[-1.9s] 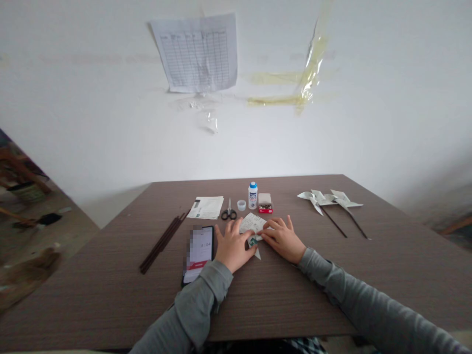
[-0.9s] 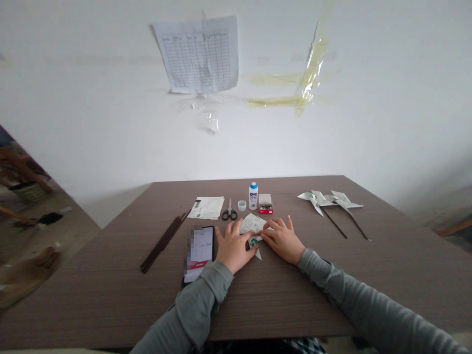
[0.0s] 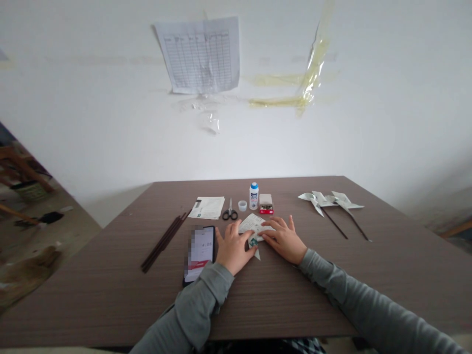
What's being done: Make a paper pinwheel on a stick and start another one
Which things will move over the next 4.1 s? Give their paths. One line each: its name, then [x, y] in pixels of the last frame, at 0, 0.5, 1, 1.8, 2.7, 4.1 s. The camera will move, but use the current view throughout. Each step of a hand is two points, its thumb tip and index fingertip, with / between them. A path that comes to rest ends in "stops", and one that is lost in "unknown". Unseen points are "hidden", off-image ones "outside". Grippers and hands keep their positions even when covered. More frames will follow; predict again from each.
left hand: [252, 247]/[253, 234] [242, 243]/[249, 230] [241, 245]/[252, 229] [240, 241]/[246, 234] stops
right hand: [262, 235]/[256, 238] [265, 233]/[255, 233] [270, 239]/[255, 234] [265, 238]/[262, 232] [265, 216]/[258, 209] [267, 200]/[253, 193]

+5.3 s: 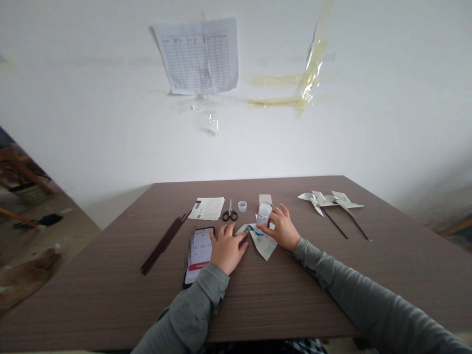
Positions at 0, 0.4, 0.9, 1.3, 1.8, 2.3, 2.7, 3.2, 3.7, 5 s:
white glue bottle with blue top: [263, 218] [263, 219] [262, 219] [264, 218] [275, 211] [274, 209] [277, 205] [276, 206] [277, 207] [260, 193]
right hand: [256, 224]/[262, 227] [255, 225]/[264, 228] [256, 226]/[263, 228] [256, 225]/[264, 228] [263, 216]/[266, 212] [278, 214]/[268, 203] [281, 209]/[271, 202] [278, 211]/[269, 206] [278, 209]/[282, 210] [255, 194]/[264, 194]

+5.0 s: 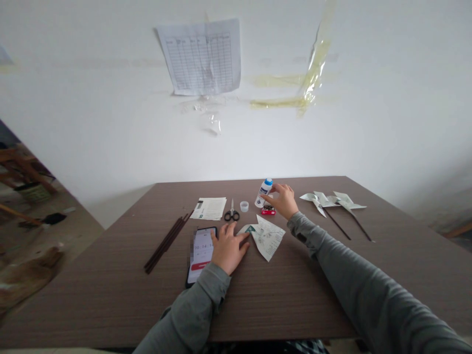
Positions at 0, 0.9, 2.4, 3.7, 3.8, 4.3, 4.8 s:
white glue bottle with blue top: [263, 194] [254, 198] stops
left hand: [243, 244]/[249, 235] [243, 244]/[248, 235] [246, 237]/[249, 236] [253, 248]/[253, 230] [254, 248]/[255, 230] [256, 249]/[261, 236] [256, 250]/[262, 237]
right hand: [258, 195]/[267, 194] [253, 201]/[255, 195] [275, 244]/[261, 243] [269, 234]/[263, 236] stops

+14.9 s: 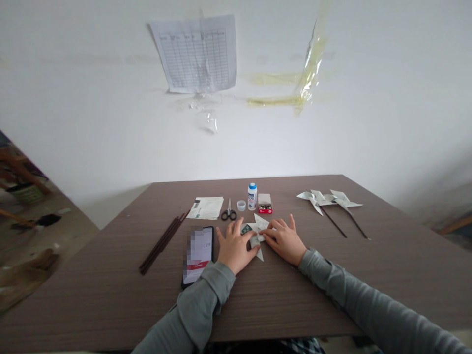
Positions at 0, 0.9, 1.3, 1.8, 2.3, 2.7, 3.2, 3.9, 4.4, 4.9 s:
left hand: [254, 248]/[256, 236] [254, 248]/[256, 235] [256, 248]/[256, 233] [257, 248]/[257, 233] [255, 248]/[257, 234] [255, 248]/[257, 235] [254, 248]/[257, 238] [249, 246]/[256, 233] [242, 243]/[248, 232] [239, 241]/[246, 228]
right hand: [264, 234]/[257, 237] [263, 235]/[256, 237] [263, 234]/[256, 237] [263, 235]/[257, 236] [263, 234]/[257, 237] [263, 235]/[258, 237] [263, 235]/[258, 238] [263, 236]/[258, 240] [271, 232]/[262, 231] [274, 237]/[268, 235]

